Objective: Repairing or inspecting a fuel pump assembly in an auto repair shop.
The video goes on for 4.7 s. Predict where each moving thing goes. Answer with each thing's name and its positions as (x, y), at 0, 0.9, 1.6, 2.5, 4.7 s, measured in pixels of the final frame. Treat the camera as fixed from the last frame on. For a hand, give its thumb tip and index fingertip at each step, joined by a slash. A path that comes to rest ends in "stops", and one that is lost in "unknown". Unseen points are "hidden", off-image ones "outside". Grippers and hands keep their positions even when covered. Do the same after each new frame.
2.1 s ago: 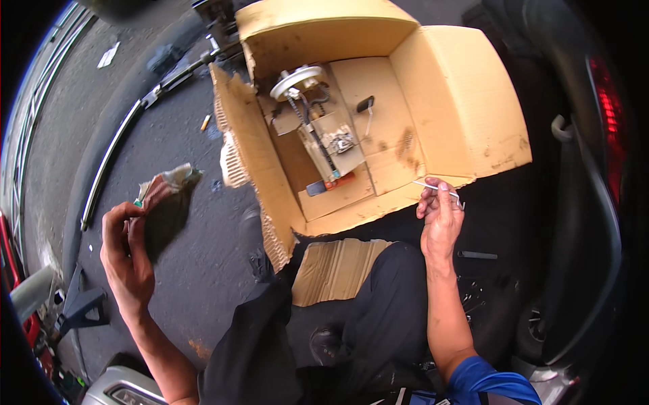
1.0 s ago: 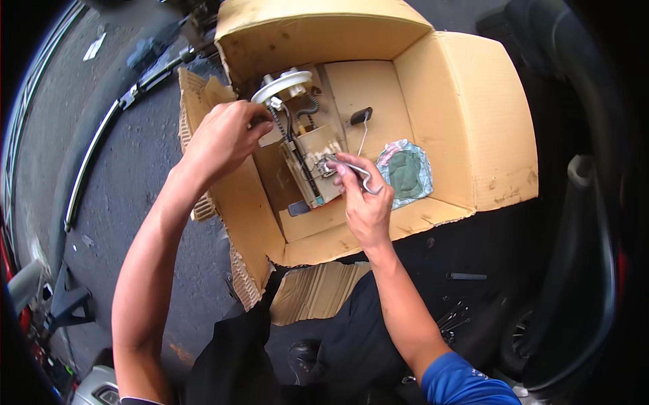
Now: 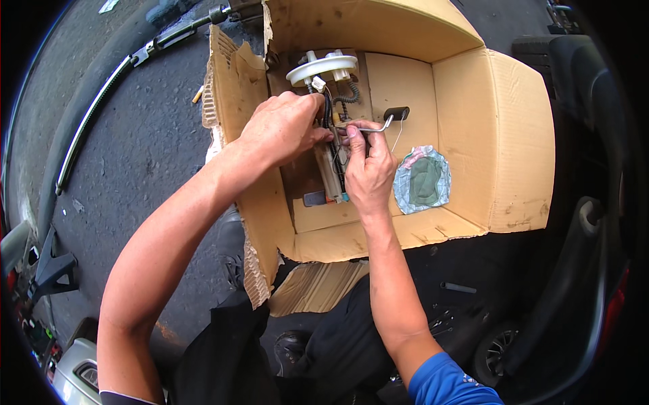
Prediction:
fuel pump assembly with white cap: (334, 127) (334, 126) (343, 136) (335, 139) (341, 136)
thin metal pick tool: (365, 131) (361, 131) (425, 179) (398, 198) (376, 192)
left hand: (326, 136)/(314, 111) (327, 137)/(313, 114) (346, 139)/(335, 123) (329, 138)/(331, 119) (300, 121)/(295, 106)
right hand: (352, 129)/(353, 127) (353, 136)/(354, 135) (416, 171)/(410, 165) (398, 198)/(404, 182) (370, 185)/(374, 181)

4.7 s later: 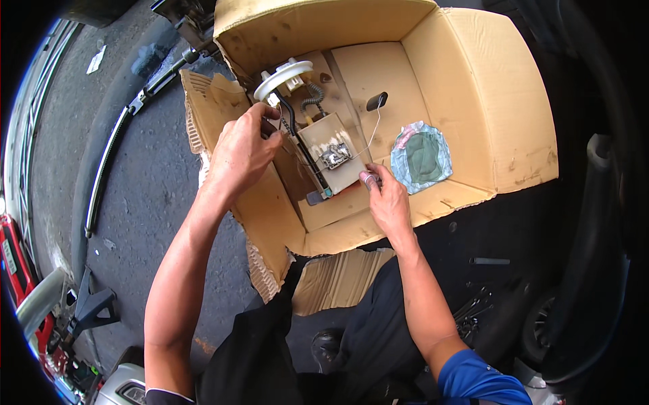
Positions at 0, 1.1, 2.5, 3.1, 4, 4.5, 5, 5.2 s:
fuel pump assembly with white cap: (316, 134) (311, 139) (329, 133) (329, 127) (329, 128) (328, 121) (322, 118) (322, 117)
thin metal pick tool: (373, 178) (371, 186) (376, 187) (377, 190) (376, 191) (377, 189) stops
left hand: (277, 130)/(271, 118) (291, 124)/(265, 111) (309, 131)/(300, 119) (308, 123)/(301, 115) (311, 122)/(303, 113) (309, 106)/(303, 104) (300, 104)/(286, 99) (291, 109)/(282, 101)

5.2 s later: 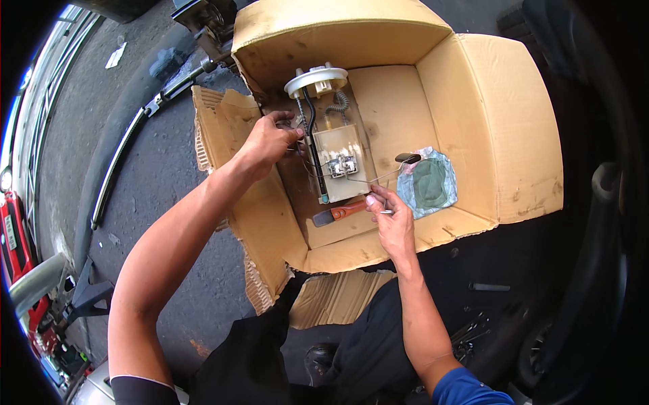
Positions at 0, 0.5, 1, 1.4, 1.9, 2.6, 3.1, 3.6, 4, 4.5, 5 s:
fuel pump assembly with white cap: (333, 138) (332, 140) (324, 140) (335, 139) (344, 152) stops
thin metal pick tool: (384, 211) (401, 216) (386, 167) (385, 142) (378, 154) (369, 162) stops
left hand: (303, 128)/(295, 118) (297, 136)/(286, 117) (309, 137)/(289, 114) (316, 126)/(307, 118) (335, 128)/(331, 117) (328, 195)/(342, 124) (328, 190)/(340, 131) (327, 192)/(340, 132) stops
right hand: (367, 198)/(373, 190) (407, 198)/(395, 189) (397, 165)/(394, 163) (398, 140)/(387, 141) (389, 148)/(380, 151) (380, 153)/(371, 159) (381, 150)/(375, 158) (379, 151)/(375, 160) (382, 152)/(379, 158) (376, 150)/(373, 157) (376, 150)/(372, 157)

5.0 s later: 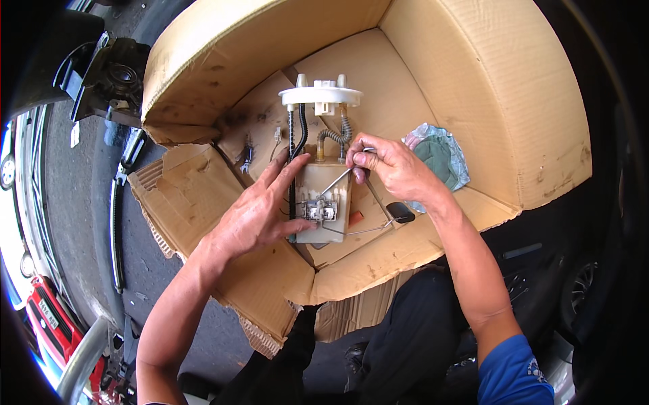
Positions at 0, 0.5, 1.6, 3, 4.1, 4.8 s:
fuel pump assembly with white cap: (321, 169) (324, 170) (315, 181) (316, 182) (324, 180) (323, 181)
thin metal pick tool: (346, 173) (354, 186) (334, 206) (336, 206) (353, 218) (352, 219)
left hand: (311, 228)/(304, 153) (315, 228)/(309, 157) (297, 241)/(294, 174) (298, 243)/(294, 173) (309, 236)/(309, 172) unknown
right hand: (353, 156)/(353, 164) (363, 183)/(364, 178) (344, 208)/(350, 206) (345, 208)/(354, 207) (355, 223)/(357, 218) (354, 223)/(357, 219)

